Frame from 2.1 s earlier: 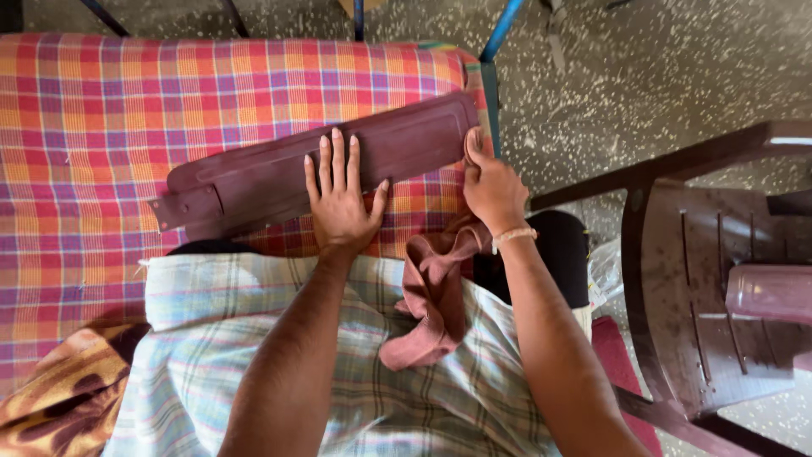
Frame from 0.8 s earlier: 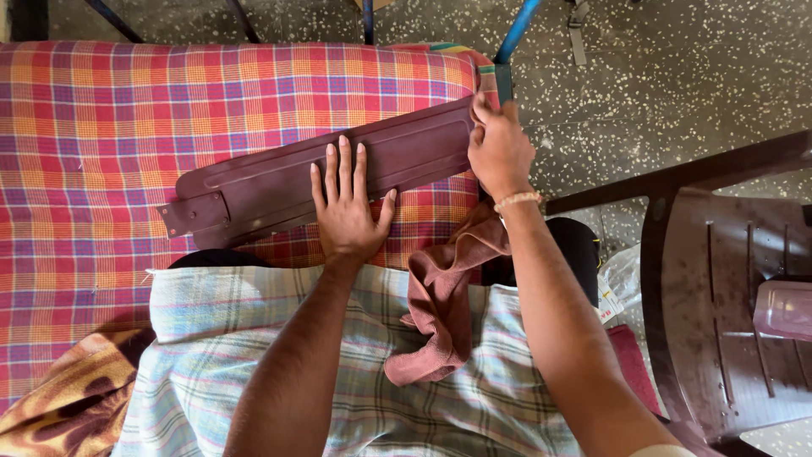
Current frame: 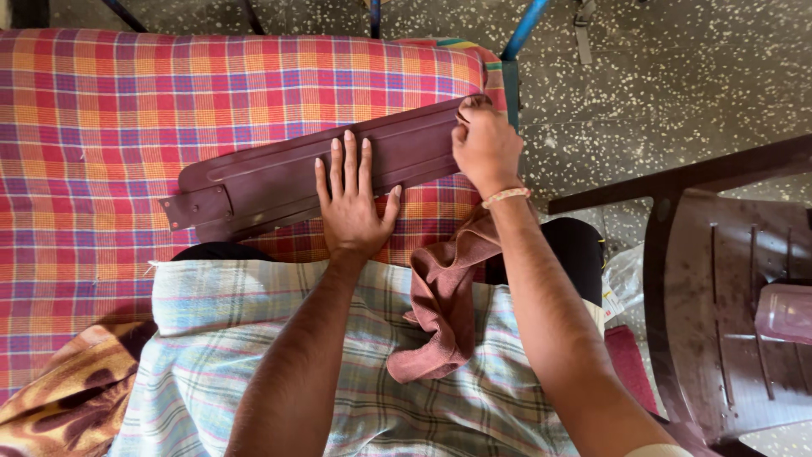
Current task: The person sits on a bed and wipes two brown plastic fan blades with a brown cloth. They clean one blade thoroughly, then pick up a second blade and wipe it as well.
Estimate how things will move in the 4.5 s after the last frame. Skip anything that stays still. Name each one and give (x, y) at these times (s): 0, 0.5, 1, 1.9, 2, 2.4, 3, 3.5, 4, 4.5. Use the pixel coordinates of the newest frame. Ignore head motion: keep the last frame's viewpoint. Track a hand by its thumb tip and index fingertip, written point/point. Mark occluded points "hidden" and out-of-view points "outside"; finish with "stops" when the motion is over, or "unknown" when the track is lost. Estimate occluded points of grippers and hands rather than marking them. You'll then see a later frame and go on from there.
brown fan blade: (330, 166) (332, 167) (336, 169) (343, 162) (342, 160) (398, 148) (386, 145) (385, 145) (392, 147) (383, 144)
brown cloth: (445, 292) (447, 290) (446, 283) (451, 279) (453, 277) (455, 271) (454, 270) (451, 270) (451, 262) (459, 259)
left hand: (397, 186)/(362, 140) (398, 187)/(363, 141) (402, 192)/(357, 143) (350, 214)/(273, 130) (340, 216)/(260, 125) (389, 194)/(322, 133) (384, 187)/(316, 140) (383, 187)/(311, 140) (373, 190)/(314, 142) (383, 185)/(311, 139)
right hand: (460, 127)/(458, 120) (447, 147)/(438, 131) (383, 185)/(376, 173) (433, 159)/(427, 119) (449, 151)/(450, 114) (427, 139)/(411, 114) (442, 123)/(425, 98) (430, 143)/(412, 116) (388, 193)/(355, 158) (402, 229)/(382, 194)

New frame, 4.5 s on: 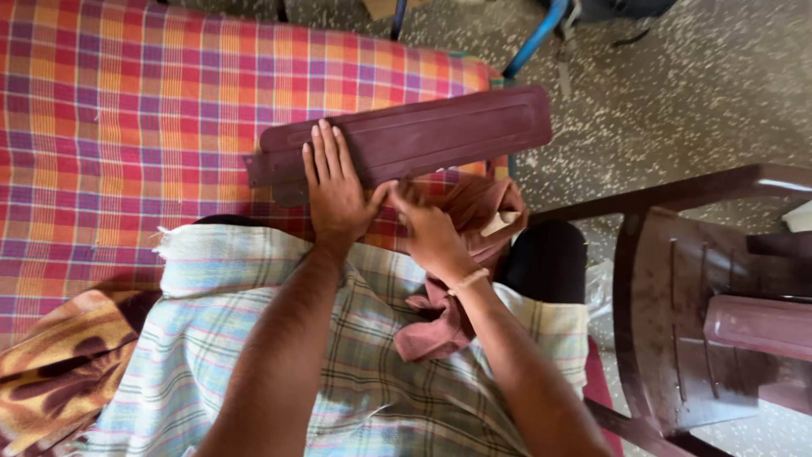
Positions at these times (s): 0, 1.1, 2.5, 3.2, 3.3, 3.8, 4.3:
brown fan blade: (402, 141) (179, 62) hidden hidden hidden hidden (184, 59)
brown cloth: (464, 254) (463, 261) (471, 231) (517, 237) (516, 237) (509, 237) (468, 253)
brown fan blade: (761, 325) (761, 325) (761, 325) (761, 325) outside outside outside
left hand: (398, 180)/(334, 129) (148, 49)/(101, 30) (473, 243)/(462, 186) (522, 265)/(533, 224) (523, 265)/(534, 228) (517, 264)/(519, 240) (467, 266)/(454, 212)
right hand: (413, 223)/(397, 188) (381, 243)/(368, 239) (753, 282)/(753, 276) (759, 282)/(807, 356) (753, 279)/(806, 351) (771, 293)/outside outside

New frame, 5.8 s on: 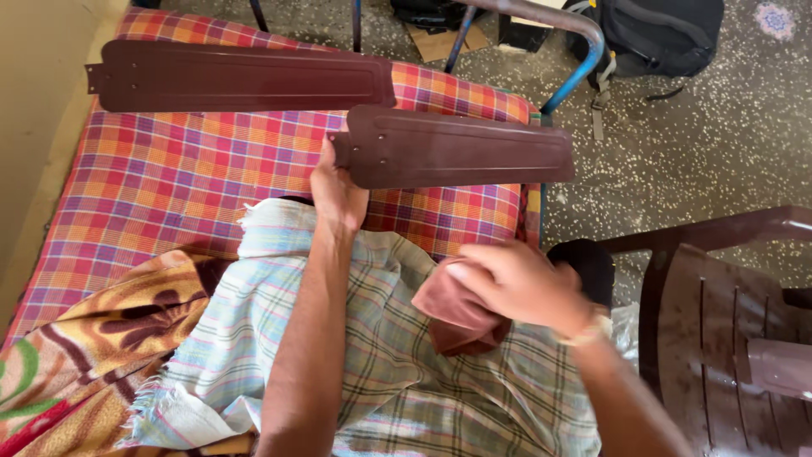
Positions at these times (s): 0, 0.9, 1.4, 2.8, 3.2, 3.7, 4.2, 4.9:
brown cloth: (462, 307) (456, 230) (472, 252) (468, 239) (474, 243) (477, 238) (460, 223) (455, 225)
left hand: (323, 141)/(351, 126) (338, 138)/(355, 146) (334, 139)/(354, 142) (323, 131)/(361, 134) (334, 132)/(357, 132) (355, 132)/(370, 141) (357, 137)/(366, 147) (352, 140)/(362, 143)
right hand: (460, 274)/(466, 280) (365, 192)/(351, 171) (382, 226)/(376, 218) (365, 190)/(351, 157) (369, 192)/(356, 166) (456, 178)/(448, 174) (374, 151)/(391, 116) (385, 165)/(381, 121)

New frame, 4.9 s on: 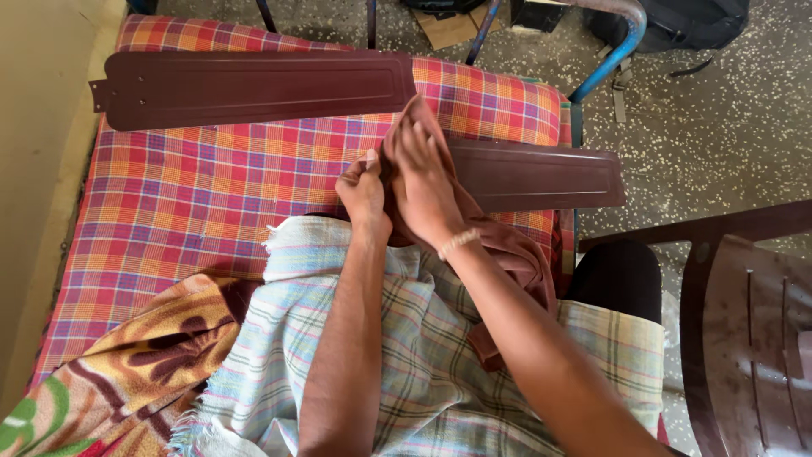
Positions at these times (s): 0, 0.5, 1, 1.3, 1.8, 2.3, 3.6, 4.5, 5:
brown cloth: (485, 239) (488, 241) (498, 248) (499, 250) (500, 250) (503, 258) (501, 252) (499, 257) (502, 277)
left hand: (372, 152)/(383, 154) (370, 151)/(384, 153) (368, 146)/(390, 151) (368, 144)/(388, 149) (392, 146)/(387, 155) (387, 146)/(381, 152) (393, 146)/(390, 154) (398, 138)/(397, 149) (395, 139)/(393, 149)
right hand: (409, 178)/(404, 133) (394, 182)/(393, 139) (402, 218)/(412, 169) (408, 196)/(432, 163) (413, 205)/(427, 166) (420, 171)/(425, 172) (425, 154)/(436, 156) (424, 189)/(429, 154) (445, 199)/(430, 167)

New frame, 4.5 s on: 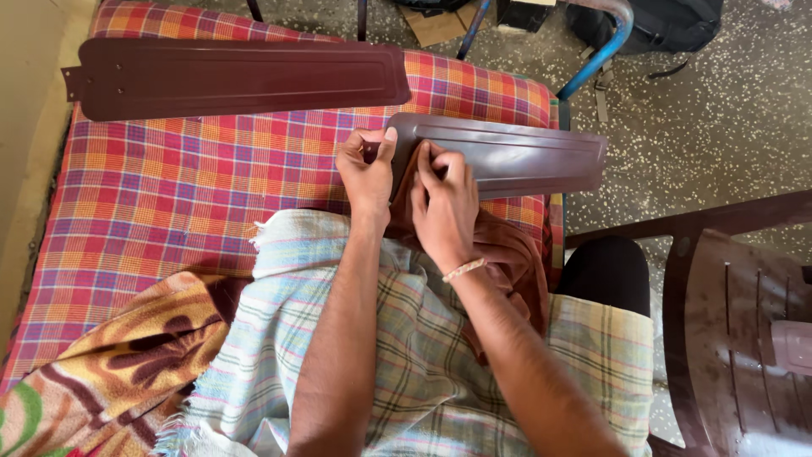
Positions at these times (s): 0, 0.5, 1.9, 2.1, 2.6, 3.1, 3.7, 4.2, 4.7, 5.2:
brown cloth: (492, 251) (495, 272) (506, 264) (501, 266) (501, 269) (496, 263) (491, 247) (486, 252) (483, 248) (481, 244)
brown fan blade: (488, 157) (487, 157) (486, 157) (485, 156) (484, 159) (480, 155) (487, 155) (484, 158) (480, 157) (472, 152)
left hand: (390, 133)/(389, 144) (386, 133)/(384, 143) (382, 136)/(380, 144) (381, 134)/(379, 142) (384, 133)/(382, 141) (379, 132)/(377, 141) (378, 134)/(376, 143) (381, 137)/(377, 145) (373, 136)/(370, 145) (365, 129)/(362, 140)
right hand: (416, 184)/(421, 148) (438, 194)/(422, 161) (428, 194)/(427, 171) (425, 205)/(430, 184) (427, 194)/(431, 182) (416, 210)/(413, 173) (410, 163)/(419, 109) (401, 224)/(405, 186) (406, 241)/(398, 200) (394, 240)/(383, 210)

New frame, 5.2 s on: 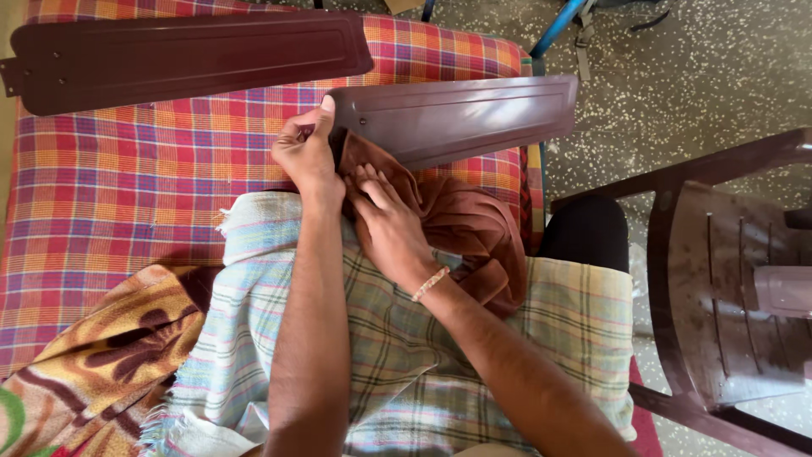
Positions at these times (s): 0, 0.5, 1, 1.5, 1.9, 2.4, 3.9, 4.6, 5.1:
brown cloth: (457, 216) (459, 219) (477, 229) (466, 217) (454, 214) (454, 215) (445, 205) (445, 201) (450, 197)
brown fan blade: (444, 121) (447, 122) (434, 125) (439, 124) (436, 122) (433, 124) (421, 126) stops
left hand: (330, 103)/(328, 115) (321, 101)/(318, 114) (321, 100)/(315, 112) (320, 100)/(315, 112) (313, 103)/(309, 114) (313, 108)/(311, 119) (293, 105)/(296, 131) stops
right hand: (368, 218)/(353, 187) (363, 207)/(353, 192) (420, 193)/(406, 173) (458, 179)/(451, 133) (371, 199)/(345, 169) (360, 184)/(340, 158) (361, 167)/(362, 112) (331, 172)/(330, 116) (377, 153)/(374, 104)

